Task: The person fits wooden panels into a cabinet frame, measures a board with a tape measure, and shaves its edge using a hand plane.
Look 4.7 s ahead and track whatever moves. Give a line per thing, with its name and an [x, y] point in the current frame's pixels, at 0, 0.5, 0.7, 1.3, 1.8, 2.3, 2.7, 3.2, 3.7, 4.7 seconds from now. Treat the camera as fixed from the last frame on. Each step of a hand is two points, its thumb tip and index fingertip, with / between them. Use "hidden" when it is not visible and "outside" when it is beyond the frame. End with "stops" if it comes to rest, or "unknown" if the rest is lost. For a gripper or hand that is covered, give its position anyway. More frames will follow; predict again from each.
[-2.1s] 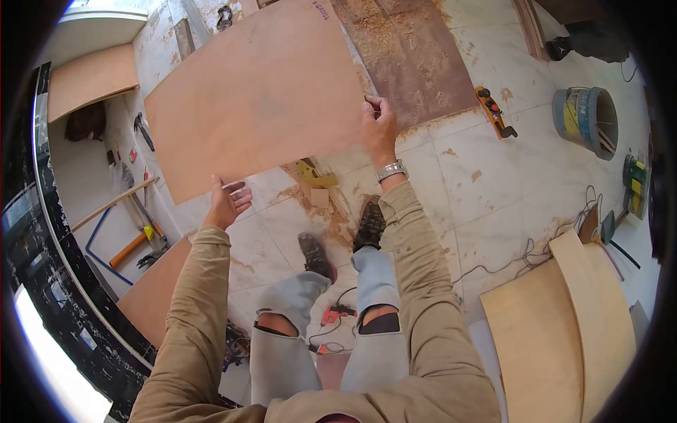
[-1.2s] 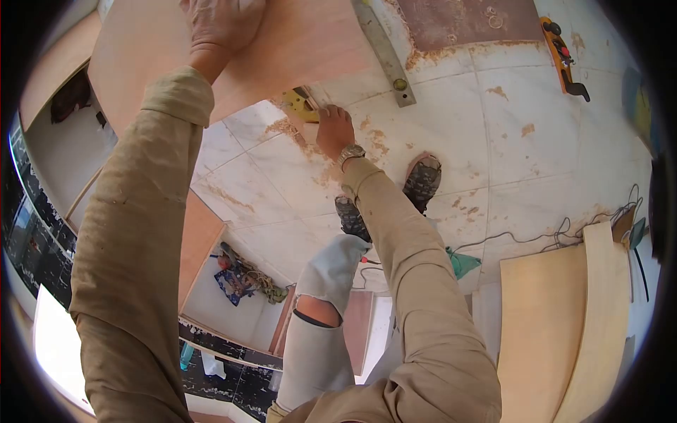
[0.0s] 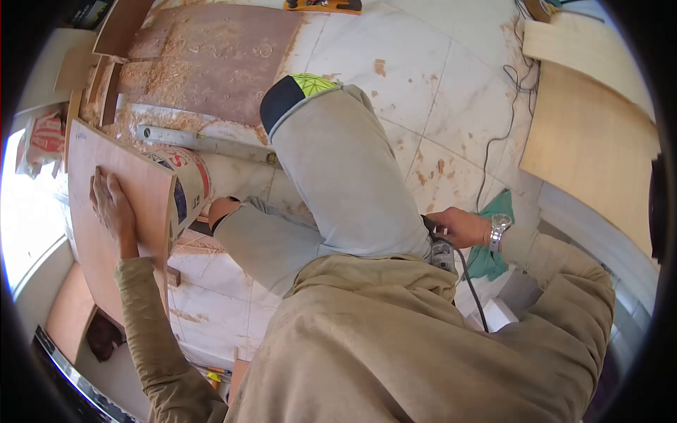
large reddish plywood board: [118, 217] [117, 217] [113, 241] [139, 286] [129, 277] [125, 313] [129, 305] [122, 263] [130, 244] [128, 197]
green and silver tape measure: hidden hidden hidden hidden hidden [120, 247] [231, 323] [285, 314] [263, 322] [278, 330]
left hand: [110, 176]/[97, 166] [109, 176]/[96, 168] [108, 182]/[93, 175] [112, 210]/[105, 203] [127, 215]/[109, 211] [106, 282]/[102, 253] [223, 330]/[220, 315] [278, 309]/[281, 307] [254, 320]/[256, 312] [285, 328]/[265, 320]
right hand: [438, 237]/[425, 231] [469, 308]/[457, 308] [443, 274]/[440, 257] [418, 213]/[418, 193] [424, 203]/[420, 202] [113, 216]/[112, 196] [136, 222]/[118, 204] [136, 221]/[118, 203] [119, 143]/[140, 116] [293, 325]/[290, 316]

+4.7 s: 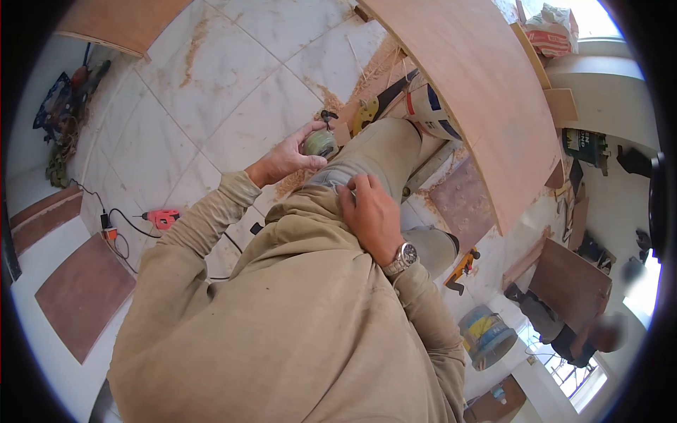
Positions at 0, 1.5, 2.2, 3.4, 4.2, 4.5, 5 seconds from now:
large reddish plywood board: [487, 95] [487, 95] [489, 94] [476, 77] [470, 79] stops
green and silver tape measure: [319, 143] [354, 171] stops
orange hand plane: [462, 271] [462, 271] [465, 269] [501, 252] [514, 228] stops
left hand: [326, 161]/[330, 128] [412, 160]/[426, 137] [485, 181]/[515, 183] [530, 164]/[543, 153] [533, 173]/[543, 157] [533, 176]/[544, 159] [532, 170]/[545, 156]
right hand: [347, 191]/[357, 194] [471, 259]/[470, 257] [452, 281]/[452, 283] [495, 281]/[488, 282] [503, 258]/[495, 261] stops

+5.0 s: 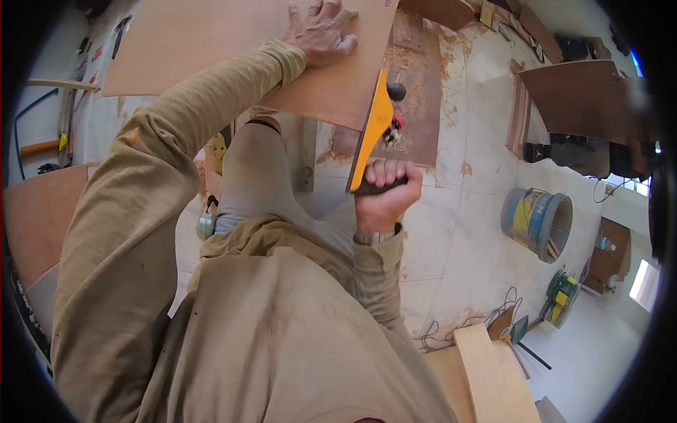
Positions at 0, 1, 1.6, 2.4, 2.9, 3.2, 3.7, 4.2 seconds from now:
large reddish plywood board: [249, 37] [244, 27] [240, 29] [247, 34] [233, 31] [237, 30] stops
orange hand plane: [377, 129] [376, 161] [355, 161] [347, 164] [347, 151] [352, 130] [345, 156] [331, 172]
left hand: [349, 38]/[351, 8] [351, 23]/outside [340, 30]/[341, 4] stops
right hand: [409, 164]/[402, 179] [416, 191]/[407, 204] [391, 192]/[382, 205] [386, 201]/[380, 216] [396, 181]/[382, 197] [396, 164]/[384, 179] [390, 186]/[378, 201] [382, 193]/[372, 208]

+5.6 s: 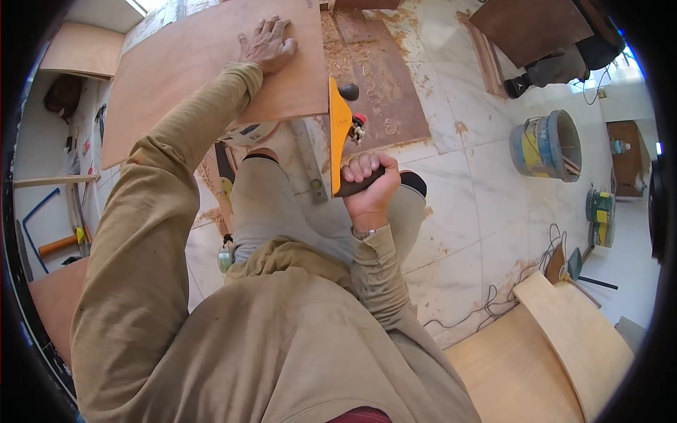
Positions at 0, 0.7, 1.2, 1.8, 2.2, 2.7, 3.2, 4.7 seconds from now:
large reddish plywood board: [212, 66] [205, 75] [187, 77] [191, 86] [218, 79] [204, 87] stops
orange hand plane: [342, 132] [334, 104] [343, 152] [405, 116] [366, 141] [332, 141] [330, 116] [331, 146]
right hand: [384, 153]/[378, 167] [374, 119]/[371, 136] [371, 135]/[370, 151] [427, 130]/[430, 113] [393, 161]/[386, 147] [355, 171]/[351, 151] [355, 153]/[353, 133] [355, 173]/[351, 154]

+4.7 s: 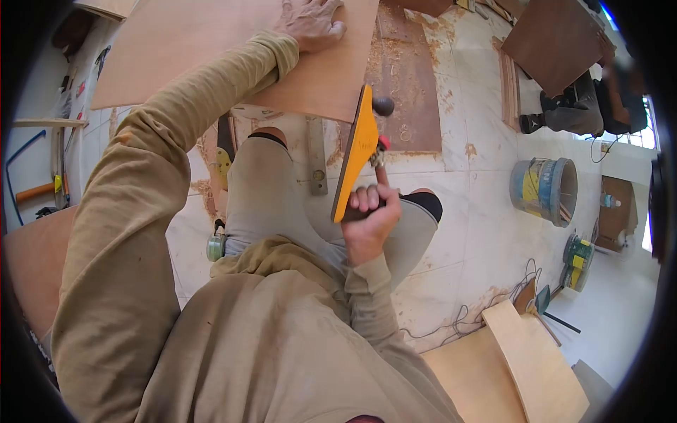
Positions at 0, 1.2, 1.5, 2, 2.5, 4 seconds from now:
large reddish plywood board: [231, 40] [233, 38] [241, 35] [239, 27] [235, 28] [230, 36]
orange hand plane: [361, 148] [370, 101] [355, 164] [360, 139] [358, 173] [356, 170]
right hand: [382, 184]/[378, 161] [389, 144]/[387, 123] [382, 188]/[383, 163] [387, 168]/[387, 147] [384, 195]/[379, 169] [376, 199]/[375, 198]

